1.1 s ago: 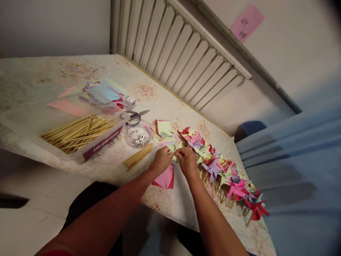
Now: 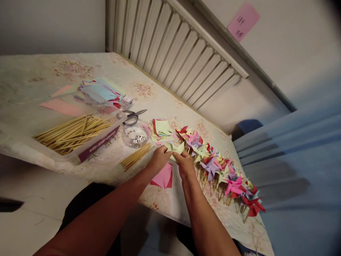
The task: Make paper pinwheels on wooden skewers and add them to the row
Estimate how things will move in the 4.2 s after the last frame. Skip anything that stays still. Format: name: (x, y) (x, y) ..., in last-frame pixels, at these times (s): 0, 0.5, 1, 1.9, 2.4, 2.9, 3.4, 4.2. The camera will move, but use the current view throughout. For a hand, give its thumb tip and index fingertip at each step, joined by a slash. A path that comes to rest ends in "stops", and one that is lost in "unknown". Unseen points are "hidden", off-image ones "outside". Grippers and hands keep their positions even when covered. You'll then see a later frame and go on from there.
left hand: (173, 152)/(169, 155) (174, 152)/(170, 154) (175, 154)/(172, 156) (177, 156)/(178, 155) (177, 154)/(176, 154) (178, 154)/(177, 151) (176, 151)/(175, 147) (172, 151)/(173, 147)
right hand: (174, 153)/(175, 153) (174, 153)/(174, 151) (174, 153)/(174, 151) (175, 154)/(174, 151) (175, 154)/(174, 151) (175, 154)/(174, 152) (186, 163)/(185, 164) (182, 176)/(178, 174)

